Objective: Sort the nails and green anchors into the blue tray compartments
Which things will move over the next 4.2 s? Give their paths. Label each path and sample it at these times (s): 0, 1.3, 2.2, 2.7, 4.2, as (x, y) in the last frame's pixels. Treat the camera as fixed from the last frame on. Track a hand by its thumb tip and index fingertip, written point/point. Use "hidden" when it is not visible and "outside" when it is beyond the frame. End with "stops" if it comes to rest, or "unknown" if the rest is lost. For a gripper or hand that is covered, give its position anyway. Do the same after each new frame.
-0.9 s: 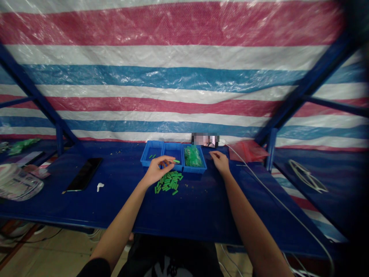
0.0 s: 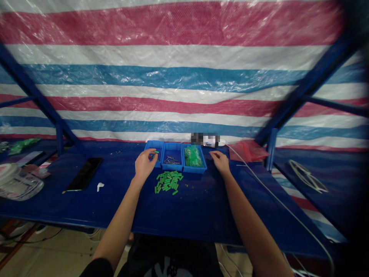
left hand: (157, 154)/(157, 150) (180, 192)/(181, 189) (178, 185)/(178, 183) (175, 164)/(173, 163) (179, 177)/(178, 177)

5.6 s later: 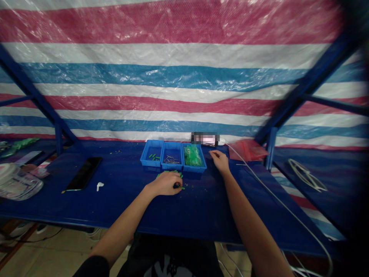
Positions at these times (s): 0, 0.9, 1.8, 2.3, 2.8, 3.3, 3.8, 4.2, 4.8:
green wall anchor: hidden (178, 162) (158, 151) hidden hidden hidden hidden hidden hidden
pile of green wall anchors: (173, 176) (173, 176) (173, 176) (173, 176) (173, 176) (177, 182) (180, 181) (178, 178) (180, 181)
left hand: (181, 189)/(181, 188) (176, 163)/(177, 161) (157, 152)/(157, 150) (162, 164)/(164, 160) (159, 190)/(160, 183) (172, 188)/(169, 186) (176, 187)/(175, 184) (179, 191)/(180, 192) (183, 162)/(183, 162)

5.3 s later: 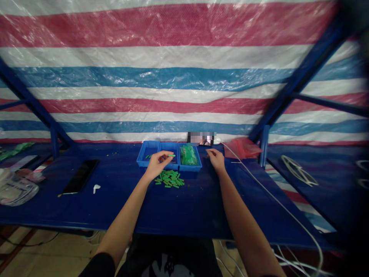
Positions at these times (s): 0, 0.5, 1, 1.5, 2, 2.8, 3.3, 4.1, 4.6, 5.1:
green wall anchor: (172, 155) (155, 150) hidden hidden hidden hidden hidden hidden hidden hidden
green wall anchor: hidden hidden hidden hidden hidden (176, 163) (168, 152) (154, 149) hidden hidden
left hand: (173, 157)/(174, 154) (155, 152)/(156, 150) (162, 155)/(162, 152) (178, 183)/(182, 182) (177, 182)/(179, 181) (175, 163)/(176, 162) (166, 154)/(167, 151) (154, 150)/(153, 148) (179, 170)/(181, 167) (180, 186)/(182, 184)

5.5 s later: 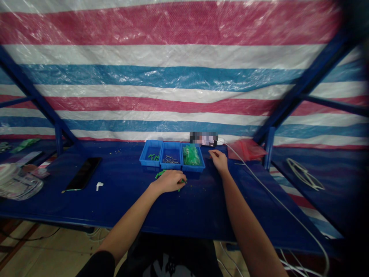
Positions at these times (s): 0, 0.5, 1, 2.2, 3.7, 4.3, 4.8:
left hand: (184, 183)/(185, 183) (185, 183)/(186, 182) (188, 181)/(188, 181) (164, 151)/(165, 149) (184, 192)/(187, 188) (180, 191)/(184, 186) (181, 190)/(183, 189)

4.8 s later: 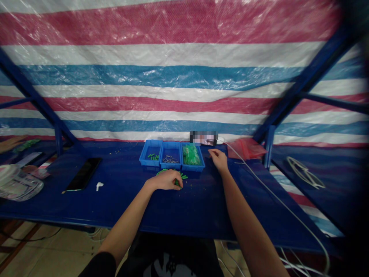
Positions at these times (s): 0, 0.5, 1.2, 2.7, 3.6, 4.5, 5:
left hand: (181, 189)/(183, 188) (185, 182)/(188, 180) (171, 154)/(170, 152) (186, 182)/(188, 181) (182, 180)/(182, 179) (185, 180)/(184, 179) (186, 177)/(186, 177)

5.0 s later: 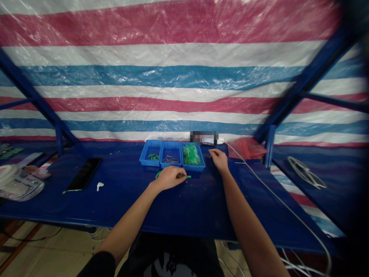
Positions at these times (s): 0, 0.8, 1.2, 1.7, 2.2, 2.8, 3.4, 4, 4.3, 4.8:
green wall anchor: (189, 177) (172, 152) (157, 148) hidden hidden hidden hidden hidden hidden hidden
green wall anchor: hidden hidden hidden hidden hidden hidden hidden hidden (183, 163) (175, 154)
left hand: (186, 177)/(186, 177) (169, 154)/(169, 153) (155, 149)/(154, 148) (177, 163)/(178, 161) (187, 181)/(187, 179) (186, 180)/(189, 177) (186, 179)/(190, 178) (187, 175)/(190, 174) (181, 164)/(181, 162) (173, 156)/(172, 154)

